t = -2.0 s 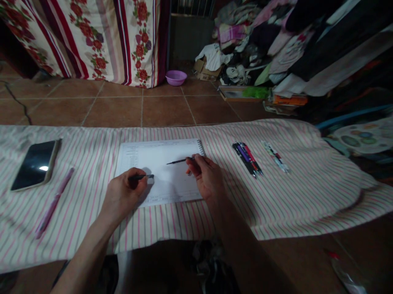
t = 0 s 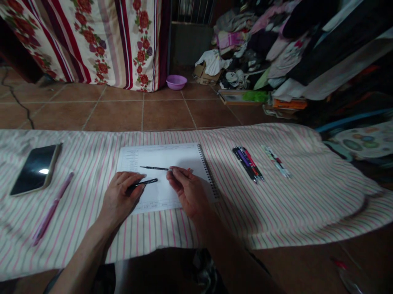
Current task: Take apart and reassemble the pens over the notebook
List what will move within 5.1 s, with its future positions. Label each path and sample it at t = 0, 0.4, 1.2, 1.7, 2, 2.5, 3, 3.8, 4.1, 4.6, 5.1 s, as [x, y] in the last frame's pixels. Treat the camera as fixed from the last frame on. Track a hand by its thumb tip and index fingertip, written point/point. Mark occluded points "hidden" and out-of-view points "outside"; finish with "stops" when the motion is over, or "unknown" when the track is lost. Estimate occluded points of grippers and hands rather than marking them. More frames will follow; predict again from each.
black pen barrel: [142, 183] [144, 184] [148, 187] [153, 194] [153, 194] [152, 196] [145, 203] [143, 197] [142, 197] [144, 194] [144, 194]
thin black ink refill: [156, 168] [155, 167] [153, 170] [156, 173] [156, 173] [155, 176] [152, 178] [147, 183] stops
left hand: [143, 184]/[146, 177] [147, 185]/[149, 179] [150, 184]/[155, 171] [151, 184]/[156, 173] [152, 184]/[156, 176] [149, 185]/[154, 182] [150, 203]/[152, 195] [147, 197]/[149, 195] stops
right hand: [172, 168]/[173, 169] [169, 172]/[171, 170] [163, 172]/[167, 172] [164, 180]/[163, 180] [167, 181]/[165, 180] [165, 183]/[165, 181] [163, 187]/[164, 184] [160, 184]/[159, 184] [156, 189]/[157, 189] [159, 189]/[157, 190] [159, 189]/[158, 191]

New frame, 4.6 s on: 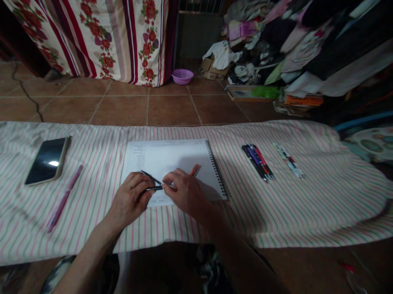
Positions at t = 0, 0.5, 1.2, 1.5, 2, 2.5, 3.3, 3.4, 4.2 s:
black pen barrel: [151, 189] [152, 189] [148, 179] [147, 176] [133, 174] [133, 174] [134, 168] [131, 166] [136, 166]
thin black ink refill: [154, 180] [155, 180] [159, 166] [161, 162] [167, 156] [169, 155] [169, 155] [168, 156] [167, 165]
left hand: [152, 190]/[156, 187] [152, 190]/[156, 187] [149, 185]/[150, 178] [146, 182]/[148, 175] [135, 176]/[140, 172] [137, 175]/[139, 170] [138, 169]/[139, 164] [137, 166]/[135, 160] [141, 168]/[138, 163]
right hand: [166, 184]/[164, 185] [166, 184]/[165, 186] [171, 175]/[170, 176] [172, 172]/[171, 173] [178, 167]/[173, 164] [180, 167]/[175, 162] [181, 167]/[176, 162] [182, 166]/[176, 161] [185, 169]/[178, 168]

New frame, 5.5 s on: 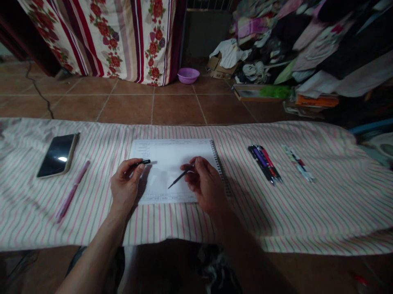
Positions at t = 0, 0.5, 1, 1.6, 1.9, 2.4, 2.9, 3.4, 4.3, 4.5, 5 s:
black pen barrel: [138, 164] [139, 164] [139, 164] [139, 164] [143, 166] [149, 170] [151, 170] [152, 171] [157, 173] stops
thin black ink refill: [181, 176] [174, 177] [175, 175] [177, 176] [183, 169] [177, 166] [177, 165] [176, 166] stops
left hand: [145, 165]/[142, 161] [145, 164]/[142, 161] [145, 165]/[142, 161] [145, 165]/[142, 162] [149, 167]/[146, 164] [153, 171]/[153, 168] [156, 171]/[155, 168] [157, 172]/[157, 170] [161, 175]/[161, 171] stops
right hand: [196, 155]/[192, 164] [175, 166]/[177, 172] [174, 173]/[173, 176] [176, 171]/[175, 176] [186, 162]/[186, 167] [192, 158]/[188, 162] [190, 158]/[184, 162] [191, 158]/[180, 163] [185, 161]/[178, 160] [183, 162]/[181, 158] [182, 163]/[184, 161]

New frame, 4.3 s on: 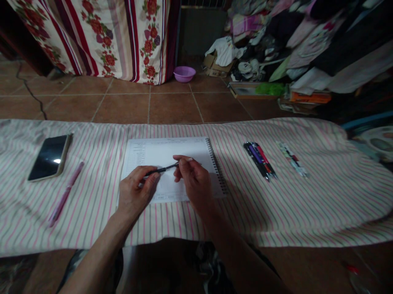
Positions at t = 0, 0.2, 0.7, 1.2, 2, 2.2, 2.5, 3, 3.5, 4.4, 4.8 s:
orange pen top section: [196, 166] [196, 166] [196, 166] [196, 166] [196, 166] [196, 166] [196, 166] [196, 166] [194, 169] [192, 165] [184, 165]
right hand: [180, 159]/[174, 158] [178, 160]/[177, 157] [177, 161]/[179, 159] [181, 159]/[177, 158] [176, 164]/[169, 159] [173, 166]/[166, 162] [168, 170]/[162, 162] [168, 172]/[162, 164] [201, 168]/[191, 163] [186, 167]/[183, 163] [185, 167]/[181, 163]

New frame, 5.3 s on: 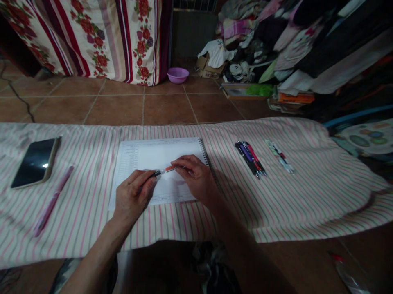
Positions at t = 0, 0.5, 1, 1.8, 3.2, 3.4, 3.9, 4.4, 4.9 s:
right hand: [177, 167]/[170, 164] [176, 168]/[169, 165] [175, 169]/[167, 167] [174, 171]/[166, 167] [170, 170]/[168, 174] [168, 174]/[164, 171] [168, 168]/[172, 181] [170, 172]/[165, 166] [168, 167]/[172, 179]

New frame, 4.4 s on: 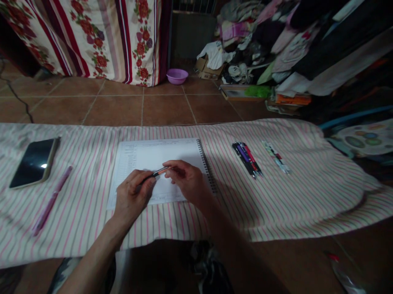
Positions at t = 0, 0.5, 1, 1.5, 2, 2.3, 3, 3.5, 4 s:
right hand: [168, 172]/[163, 166] [166, 167]/[170, 179] [167, 171]/[164, 172] [167, 171]/[165, 165] [168, 171]/[166, 174] stops

